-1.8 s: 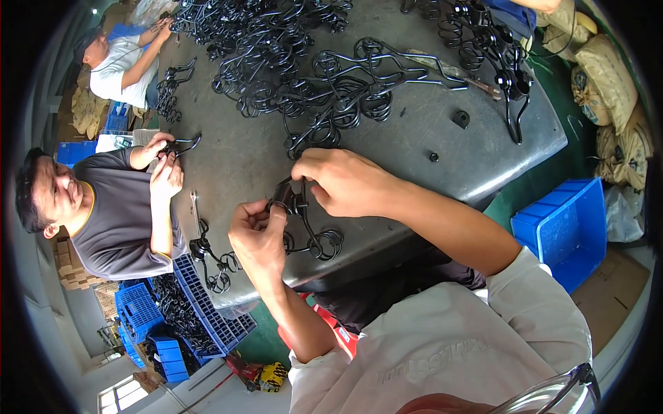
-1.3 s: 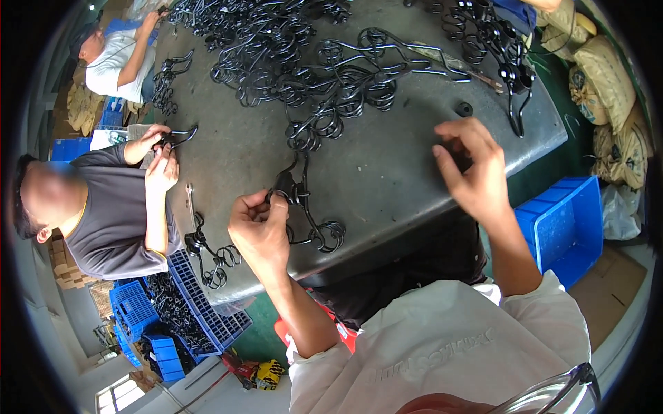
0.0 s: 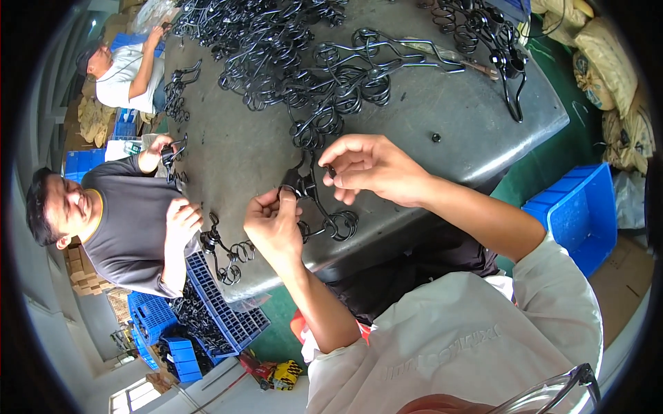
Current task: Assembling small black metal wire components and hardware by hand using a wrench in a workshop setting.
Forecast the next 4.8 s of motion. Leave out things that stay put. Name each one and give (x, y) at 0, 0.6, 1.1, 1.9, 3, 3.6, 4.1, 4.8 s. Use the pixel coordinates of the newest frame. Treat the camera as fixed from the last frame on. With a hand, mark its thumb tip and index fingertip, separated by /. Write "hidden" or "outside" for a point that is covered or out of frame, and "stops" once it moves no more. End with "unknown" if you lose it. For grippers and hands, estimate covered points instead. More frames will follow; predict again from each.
black metal washer plate: (330, 171) (311, 189) (310, 188) (312, 186) (318, 182) (314, 182) stops
small black nut: (436, 138) (436, 138) (436, 138) (436, 138) hidden (319, 182) stops
left hand: (284, 187)/(281, 193) (288, 184)/(285, 191) (287, 185)/(283, 191) (287, 184)/(282, 191) (289, 181)/(284, 189) (294, 180)/(289, 188) stops
right hand: (337, 187)/(324, 169) (326, 195)/(314, 175) (321, 196)/(307, 175) (326, 192)/(318, 178) (340, 179)/(335, 169) (330, 180)/(322, 172) (322, 167)/(342, 175) (325, 170)/(337, 167)

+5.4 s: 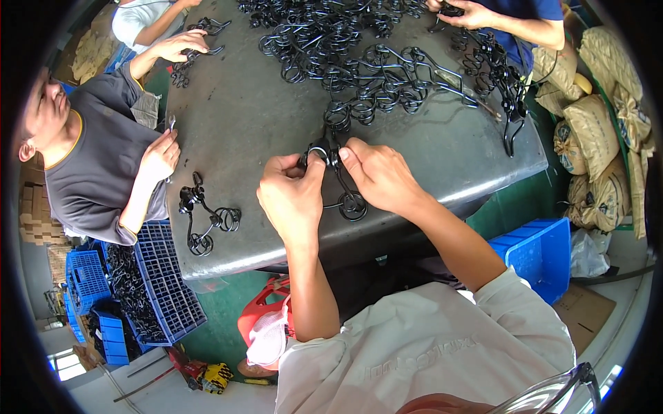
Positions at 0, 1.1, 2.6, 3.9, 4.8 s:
left hand: (314, 154)/(298, 161) (308, 157)/(293, 162) (297, 169)/(300, 167) (309, 129)/(328, 152) (312, 186)/(298, 168)
right hand: (346, 154)/(355, 156) (340, 158)/(348, 159) (363, 153)/(364, 156) (372, 162)/(373, 161) (357, 153)/(358, 151)

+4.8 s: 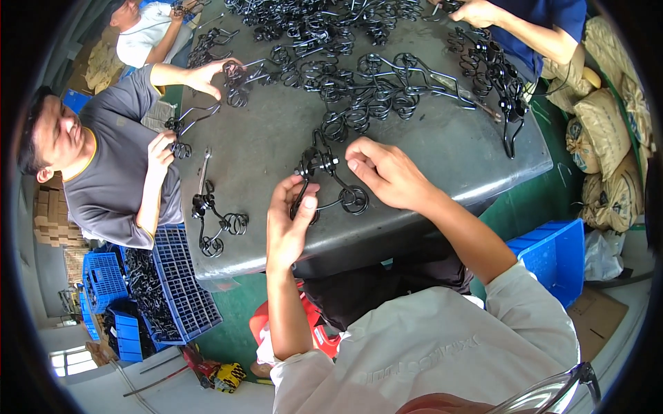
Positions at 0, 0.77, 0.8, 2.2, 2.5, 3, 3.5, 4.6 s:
black wire saddle frame with coil springs and clamp: (324, 175) (326, 173) (325, 173) (314, 186) (317, 185) (314, 184) (309, 179) (306, 186)
left hand: (311, 193)/(300, 177) (333, 190)/(321, 200) (334, 190)/(321, 200) (272, 187)/(300, 192) (283, 175)/(295, 177) (290, 179)/(296, 182) (275, 179)/(292, 182) (301, 202)/(297, 186)
right hand: (353, 162)/(356, 159) (339, 155)/(352, 164) (339, 155)/(352, 165) (330, 178)/(339, 174) (333, 177)/(339, 171) (328, 168)/(334, 169) (322, 156)/(334, 164) (322, 180)/(325, 171)

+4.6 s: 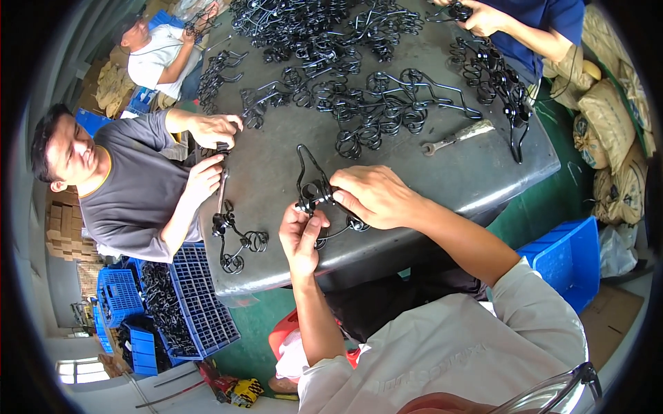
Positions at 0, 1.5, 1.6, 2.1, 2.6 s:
black wire saddle frame with coil springs and clamp: (321, 202) (342, 227) (345, 230) (342, 217) (346, 224)
small black nut: hidden (347, 210) (348, 213) (340, 196) (348, 202)
open-end wrench with wrapped handle: (458, 137) (373, 197) (374, 198) (372, 197) (378, 197)
left hand: (317, 218)/(313, 202) (318, 235)/(336, 221) (319, 237)/(339, 222) (320, 228)/(335, 207) (320, 234)/(337, 211)
right hand: (336, 195)/(340, 187) (382, 203)/(372, 188) (383, 203)/(373, 187) (373, 202)/(370, 191) (386, 202)/(383, 192)

